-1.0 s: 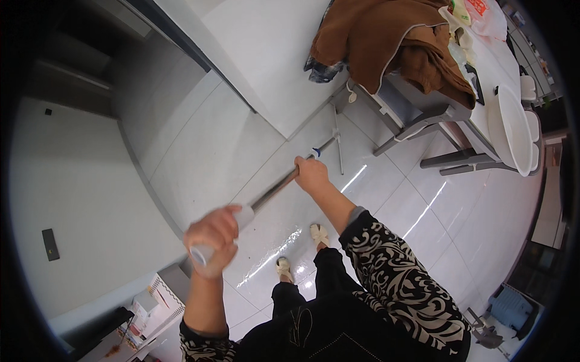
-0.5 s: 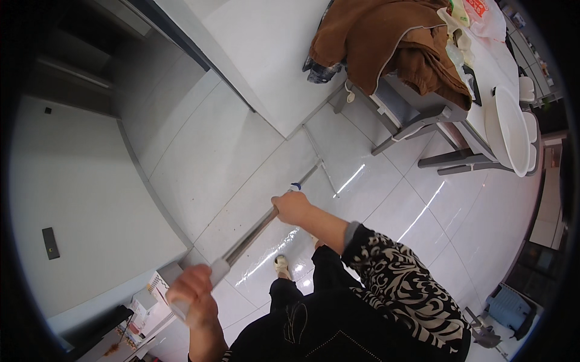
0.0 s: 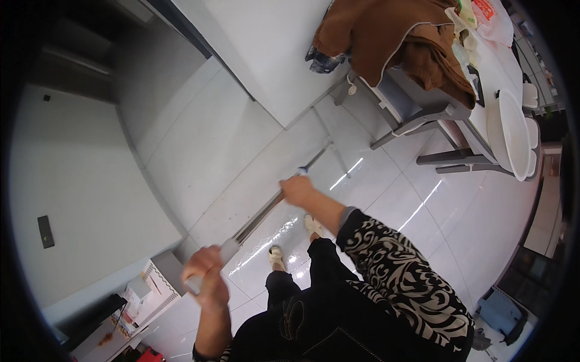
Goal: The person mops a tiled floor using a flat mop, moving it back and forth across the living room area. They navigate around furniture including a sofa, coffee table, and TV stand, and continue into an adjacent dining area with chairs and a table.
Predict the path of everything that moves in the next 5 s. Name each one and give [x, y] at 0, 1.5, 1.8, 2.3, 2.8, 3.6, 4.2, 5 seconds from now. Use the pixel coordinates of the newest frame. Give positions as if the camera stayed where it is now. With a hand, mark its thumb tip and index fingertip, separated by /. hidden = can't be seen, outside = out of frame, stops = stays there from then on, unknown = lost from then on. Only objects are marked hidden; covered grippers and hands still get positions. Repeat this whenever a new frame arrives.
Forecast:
flat mop with metal handle: [276, 199] [329, 225] [299, 232] [260, 261] [238, 257] [278, 275] [279, 290] [245, 172]
left hand: [219, 271]/[208, 278] [288, 282]/[276, 288] [246, 298]/[233, 303] [219, 348]/[206, 352] [196, 326]/[186, 330] [249, 259]/[263, 254] [279, 285]/[282, 284] [239, 163]/[242, 164]
right hand: [288, 193]/[287, 191] [341, 213]/[341, 208] [311, 223]/[312, 217] [278, 234]/[276, 229] [255, 231]/[253, 228] [271, 304]/[264, 296] [275, 296]/[270, 293] [281, 170]/[275, 164]

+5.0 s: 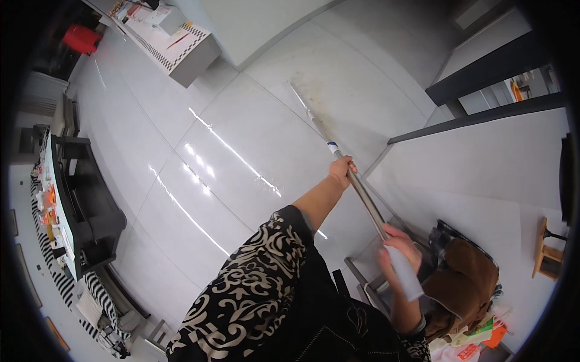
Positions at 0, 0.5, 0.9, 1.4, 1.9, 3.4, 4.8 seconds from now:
flat mop with metal handle: [354, 181] [265, 259] [264, 263] [378, 205] [270, 240] [174, 216] [202, 153]
left hand: [350, 156]/[348, 159] [254, 239]/[255, 240] [256, 249]/[256, 250] [379, 184]/[379, 186] [259, 223]/[265, 223] [184, 207]/[186, 206] [221, 137]/[222, 140]
right hand: [382, 251]/[386, 244] [326, 292]/[322, 284] [312, 284]/[308, 274] [440, 278]/[442, 266] [356, 241]/[349, 232] [175, 193]/[181, 185] [196, 222]/[210, 203]

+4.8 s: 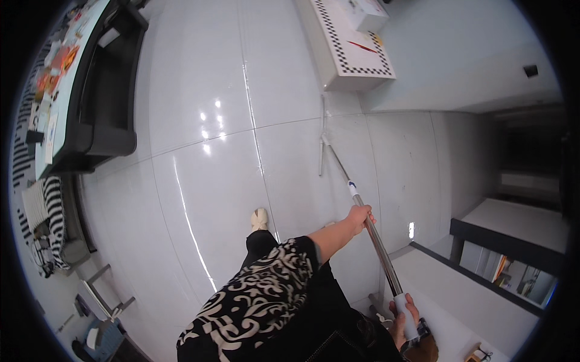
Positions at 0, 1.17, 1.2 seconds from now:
flat mop with metal handle: [370, 226] [394, 205] [387, 198]
left hand: [371, 208]/[369, 210] [380, 189]/[379, 193] [369, 180]/[368, 184]
right hand: [401, 315]/[407, 303] [454, 269]/[449, 262] [450, 261]/[444, 253]

